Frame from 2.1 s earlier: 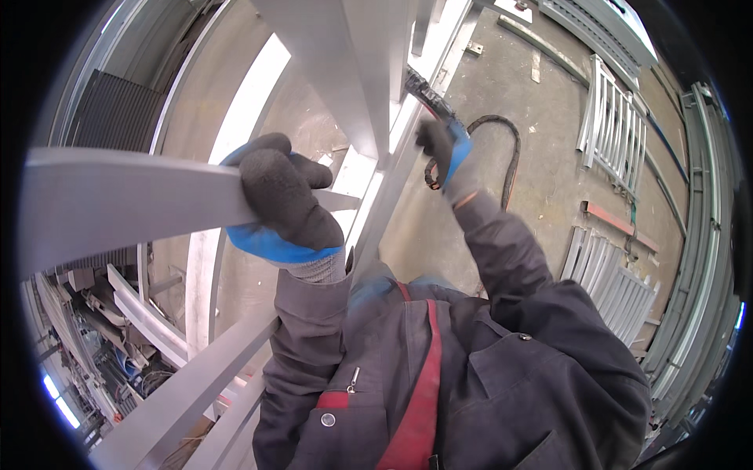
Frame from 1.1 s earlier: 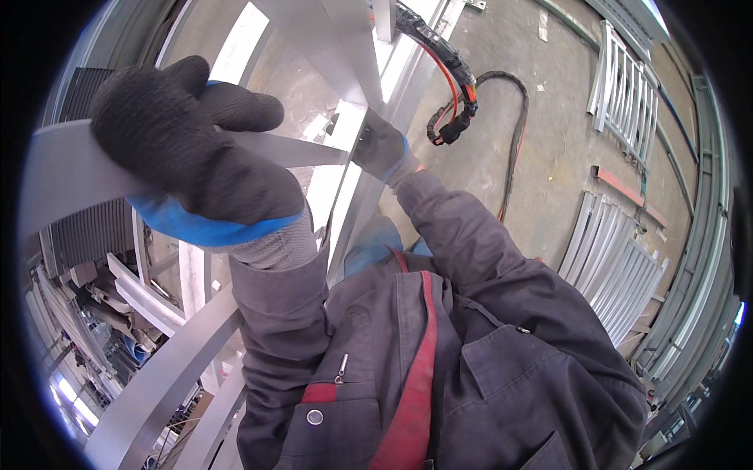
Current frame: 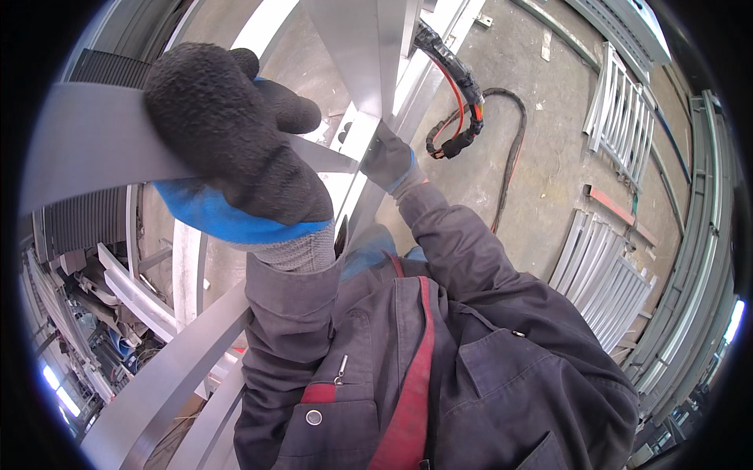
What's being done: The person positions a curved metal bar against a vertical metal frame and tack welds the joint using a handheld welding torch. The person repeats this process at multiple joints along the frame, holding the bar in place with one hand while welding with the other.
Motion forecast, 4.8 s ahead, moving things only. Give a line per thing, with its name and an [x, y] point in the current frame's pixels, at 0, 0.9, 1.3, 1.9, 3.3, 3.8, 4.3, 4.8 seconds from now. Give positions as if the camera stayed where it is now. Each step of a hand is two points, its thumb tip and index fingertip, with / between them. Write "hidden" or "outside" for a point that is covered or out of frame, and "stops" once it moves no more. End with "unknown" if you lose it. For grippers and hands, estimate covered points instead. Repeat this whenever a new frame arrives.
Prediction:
aluminium railing panel with bars: [124, 135] [131, 137] [130, 143] [131, 140] [121, 169] [123, 166] [125, 163] [108, 173]
left hand: [187, 126]/[186, 89] [163, 132]/[213, 62] [163, 141]/[207, 72] [150, 157]/[201, 69] [174, 132]/[205, 84] [193, 137]/[218, 84] [184, 149]/[205, 93] [143, 142]/[160, 102]
right hand: [381, 122]/[353, 118] [382, 121]/[356, 118] [381, 123]/[355, 119] [380, 124]/[355, 119] [364, 142]/[356, 123] [361, 147]/[353, 123] [363, 142]/[353, 120] [371, 141]/[354, 134]

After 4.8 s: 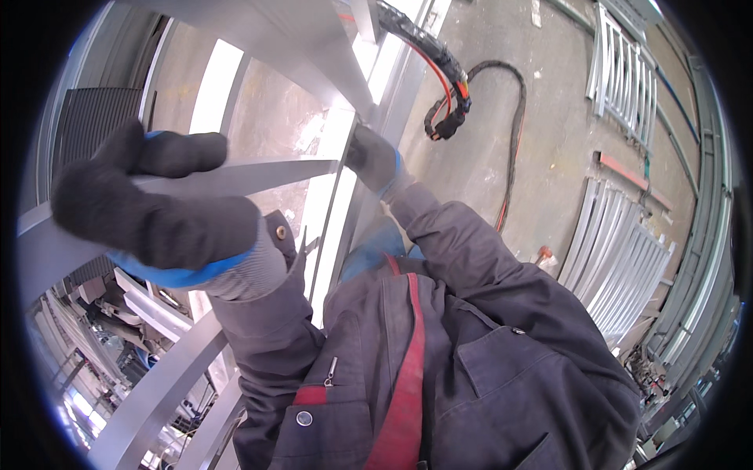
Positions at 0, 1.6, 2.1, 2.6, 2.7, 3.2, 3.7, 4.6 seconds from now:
aluminium railing panel with bars: [94, 223] [257, 160] [274, 151] [280, 152] [274, 151] [222, 169] [224, 172] [216, 175]
right hand: [353, 135]/[335, 130] [339, 153]/[326, 134] [347, 162]/[341, 139] [358, 137]/[332, 127] [354, 125]/[324, 125] [358, 116]/[318, 122] [365, 116]/[327, 123] [357, 116]/[325, 123]

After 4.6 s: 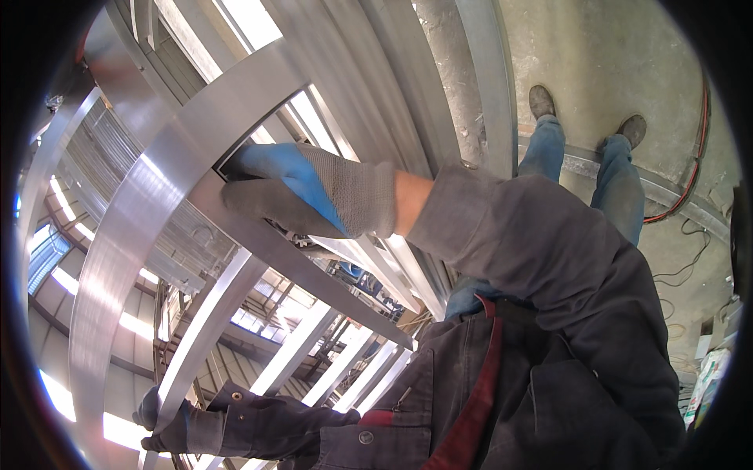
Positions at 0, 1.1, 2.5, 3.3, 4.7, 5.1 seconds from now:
aluminium railing panel with bars: [202, 329] [198, 335] [197, 339] [195, 356] [212, 345] [216, 335]
left hand: [142, 437]/[131, 408] [133, 440]/[131, 418] [135, 445]/[127, 414] [161, 437]/[148, 409] [172, 364]/[158, 330] [180, 369]/[162, 327]
right hand: [226, 197]/[237, 197] [224, 194]/[226, 201] [224, 193]/[227, 200] [257, 170]/[254, 178] [252, 117]/[250, 108] [244, 127]/[246, 110]

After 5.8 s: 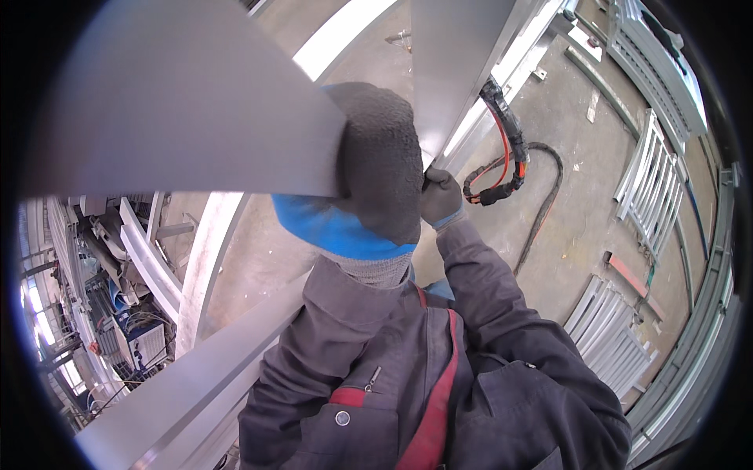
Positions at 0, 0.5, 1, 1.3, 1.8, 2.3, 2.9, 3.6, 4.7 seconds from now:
handheld welding torch with cable: [492, 94] [492, 94] [492, 94] [492, 94] [492, 94] [492, 94] [512, 95] [497, 95] [613, 189]
aluminium railing panel with bars: [224, 123] [305, 61] [341, 52] [370, 50] [395, 54] [406, 52] [181, 108] [177, 116] [193, 107]
left hand: [363, 113]/[344, 94] [386, 113]/[342, 94] [400, 103]/[357, 87] [414, 109]/[359, 84] [437, 115]/[353, 78] [433, 113]/[343, 77] [381, 132]/[365, 114] [367, 124]/[363, 110] [357, 118]/[349, 94]
right hand: [429, 174]/[409, 152] [423, 183]/[409, 154] [423, 186]/[408, 156] [422, 187]/[406, 158] [430, 173]/[411, 153] [436, 175]/[425, 172] [529, 131]/[509, 120] [465, 68]/[460, 68] [591, 212]/[574, 176]

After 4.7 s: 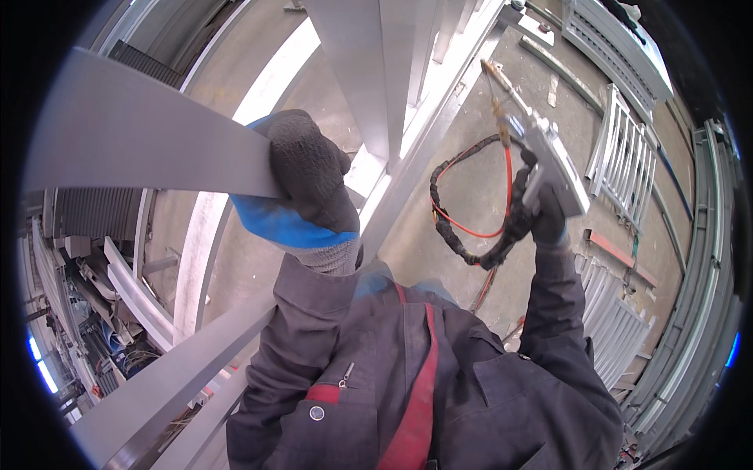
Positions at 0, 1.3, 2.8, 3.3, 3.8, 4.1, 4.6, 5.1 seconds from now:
handheld welding torch with cable: [544, 153] [427, 228] [449, 243] [452, 293] [480, 289] [490, 266] [457, 253] [441, 266]
aluminium railing panel with bars: [165, 141] [183, 114] [172, 123] [168, 148] [144, 159] [240, 177] [183, 197] [167, 195]
left hand: [289, 133]/[286, 115] [335, 136]/[284, 121] [318, 133]/[289, 120] [291, 138]/[295, 124] [257, 111]/[226, 102] [199, 133]/[205, 85] [98, 126]/[120, 89] [175, 63]/[155, 52]
right hand: [545, 186]/[525, 156] [456, 253]/[454, 214] [464, 267]/[470, 239] [447, 314]/[453, 300] [461, 307]/[463, 295] [464, 288]/[461, 280] [438, 265]/[431, 264] [429, 281]/[421, 278]

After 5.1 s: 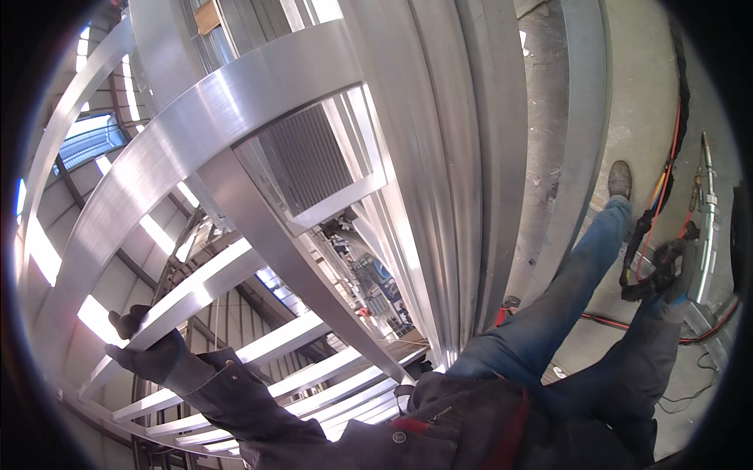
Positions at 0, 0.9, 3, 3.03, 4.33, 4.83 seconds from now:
handheld welding torch with cable: [707, 229] [705, 227] [702, 214] [702, 214] [721, 308] [601, 270]
aluminium railing panel with bars: [194, 294] [189, 309] [205, 298] [205, 298] [224, 218] [224, 183]
left hand: [108, 349]/[114, 310] [112, 349]/[112, 315] [116, 347]/[122, 310] [116, 346]/[122, 309] [235, 197]/[260, 170] [280, 156]/[288, 150]
right hand: [691, 248]/[680, 236] [688, 251]/[677, 241] [682, 240]/[675, 223] [682, 240]/[675, 223] [699, 314]/[701, 289] [589, 269]/[592, 246]

